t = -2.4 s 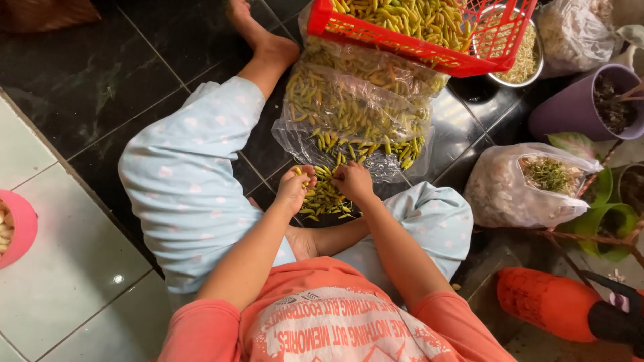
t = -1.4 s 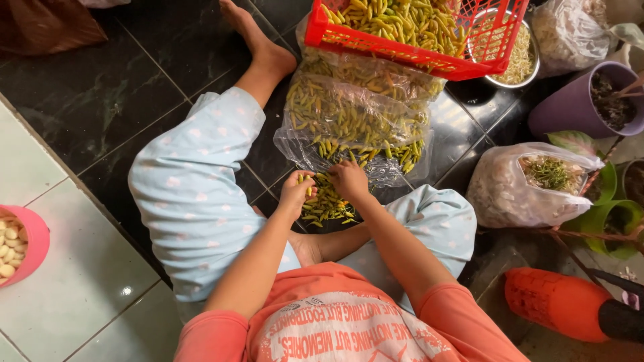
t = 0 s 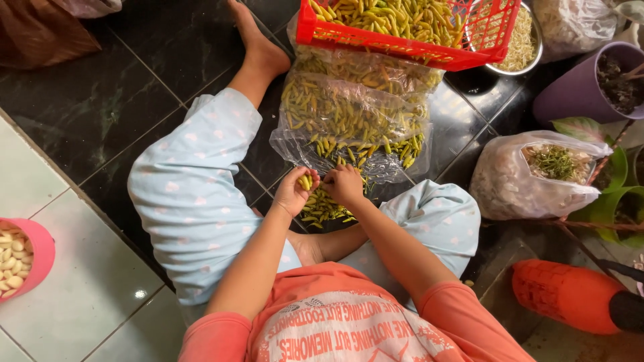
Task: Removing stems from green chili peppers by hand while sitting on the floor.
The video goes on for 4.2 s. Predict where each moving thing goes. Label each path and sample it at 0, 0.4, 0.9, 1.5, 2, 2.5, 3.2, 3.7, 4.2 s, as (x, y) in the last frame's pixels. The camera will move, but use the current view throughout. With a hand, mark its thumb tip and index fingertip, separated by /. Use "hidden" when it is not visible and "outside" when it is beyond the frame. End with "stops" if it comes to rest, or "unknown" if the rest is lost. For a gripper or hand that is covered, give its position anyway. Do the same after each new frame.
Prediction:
handful of green chili peppers: (305, 182) (301, 180) (299, 178) (302, 176) (294, 174) (296, 169) (286, 167) (289, 171) (294, 176)
left hand: (305, 167)/(307, 170) (314, 171)/(309, 170) (299, 162)/(300, 162) (318, 170)/(315, 170) (295, 160)/(291, 158) (313, 163)/(308, 162) (281, 153)/(279, 153) (287, 157)/(285, 155) (297, 160)/(291, 159)
right hand: (323, 186)/(328, 181) (314, 174)/(317, 172) (321, 183)/(323, 179) (322, 171)/(321, 171) (310, 194)/(312, 190) (320, 167)/(320, 168) (311, 181)/(308, 176) (336, 161)/(334, 149) (480, 224)/(479, 218)

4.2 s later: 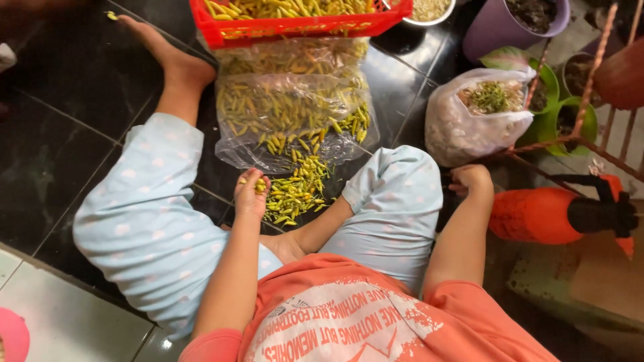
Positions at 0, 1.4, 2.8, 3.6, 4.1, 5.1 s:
left hand: (257, 169)/(251, 169) (276, 130)/(282, 131) (297, 170)/(295, 168) (290, 168)/(286, 171) (265, 167)/(264, 165) (283, 168)/(277, 170)
right hand: (454, 178)/(453, 173) (332, 306)/(314, 309) (304, 174)/(292, 161) (295, 162)/(297, 163) (319, 204)/(320, 174) (304, 169)/(301, 161)

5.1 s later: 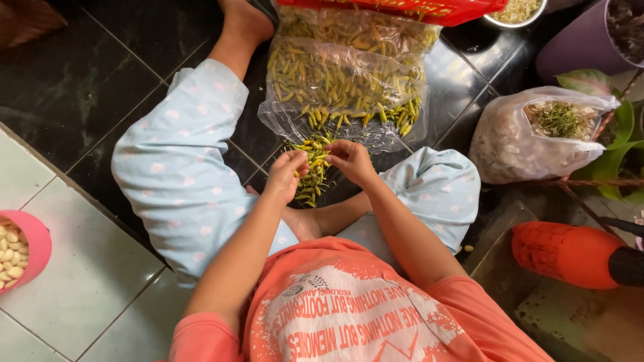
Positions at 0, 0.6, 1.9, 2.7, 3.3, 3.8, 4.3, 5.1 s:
handful of green chili peppers: (298, 171) (311, 171) (305, 164) (304, 160) (298, 160) (305, 161) (297, 157) (303, 169)
left hand: (307, 153)/(300, 153) (317, 153)/(317, 157) (301, 147)/(306, 151) (316, 156)/(316, 153) (293, 141)/(296, 149) (321, 161)/(317, 154) (301, 147)/(304, 142) (312, 155)/(309, 153)
right hand: (327, 158)/(326, 149) (322, 153)/(322, 162) (347, 167)/(354, 160) (322, 155)/(321, 154) (329, 167)/(334, 163) (323, 153)/(324, 153) (318, 165)/(318, 166) (316, 160)/(320, 157)

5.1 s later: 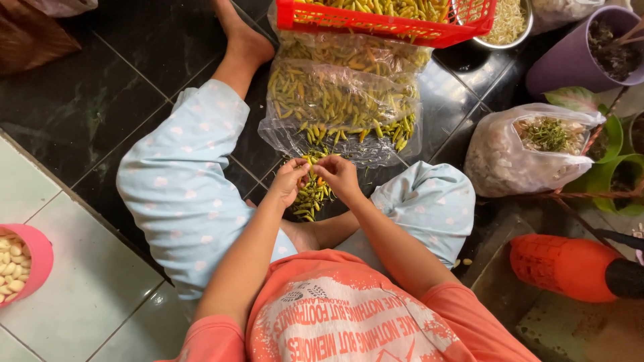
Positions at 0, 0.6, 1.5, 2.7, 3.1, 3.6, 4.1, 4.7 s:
left hand: (310, 164)/(307, 161) (302, 154)/(307, 151) (319, 173)/(316, 168) (318, 164)/(312, 159) (300, 151)/(308, 151) (317, 161)/(313, 160) (291, 153)/(291, 157) outside
right hand: (314, 168)/(318, 165) (321, 179)/(315, 171) (318, 166)/(321, 172) (325, 160)/(322, 161) (333, 190)/(343, 192) (324, 168)/(327, 168) (320, 167)/(319, 171) (336, 157)/(334, 151)

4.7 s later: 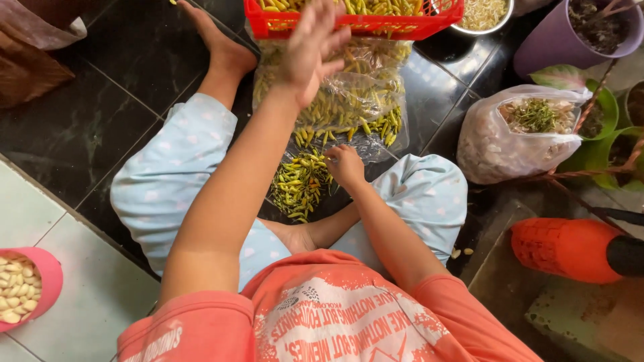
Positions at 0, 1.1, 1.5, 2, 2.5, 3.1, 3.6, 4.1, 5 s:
handful of green chili peppers: hidden hidden (289, 176) (301, 179) (292, 178) (303, 185) (294, 178) stops
left hand: (329, 2)/outside (299, 167)/(298, 165) (298, 171)/(297, 170) (315, 177)/(315, 173) (295, 164)/(300, 159) (312, 173)/(311, 174) (294, 161)/(294, 164) (311, 171)/(310, 168) (292, 159)/(293, 162)
right hand: (328, 162)/(326, 155) (320, 173)/(318, 171) (317, 182)/(318, 177) (314, 169)/(316, 173) (317, 189)/(331, 188) (316, 176)/(316, 176) (334, 188)/(338, 181) (312, 178)/(315, 173) (312, 177)/(315, 173)

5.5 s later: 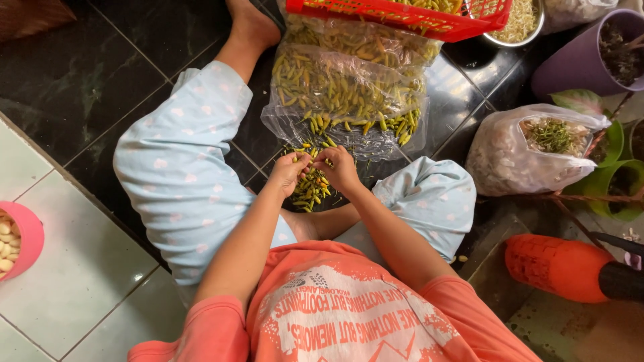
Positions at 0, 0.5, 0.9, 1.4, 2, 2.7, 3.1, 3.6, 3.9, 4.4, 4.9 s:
handful of green chili peppers: (303, 170) (303, 167) (297, 160) (298, 160) (297, 162) (290, 162) (298, 164) (299, 155) (297, 164) (296, 161) (286, 152)
left hand: (310, 154)/(309, 157) (305, 149)/(304, 152) (297, 147)/(298, 141) (314, 160)/(309, 154) (297, 143)/(295, 146) (294, 147)/(289, 146) (308, 152)/(306, 159) (303, 152)/(305, 151) (303, 154)/(307, 152) (308, 151)/(306, 153) (282, 137)/(288, 133)
right hand: (313, 162)/(317, 162) (319, 170)/(322, 171) (331, 185)/(336, 180) (329, 164)/(328, 163) (307, 170)/(310, 172) (303, 165)/(305, 159) (310, 159)/(313, 153) (313, 158)/(313, 148) (314, 151)/(319, 143) (316, 154)/(320, 148) (295, 178)/(296, 171)

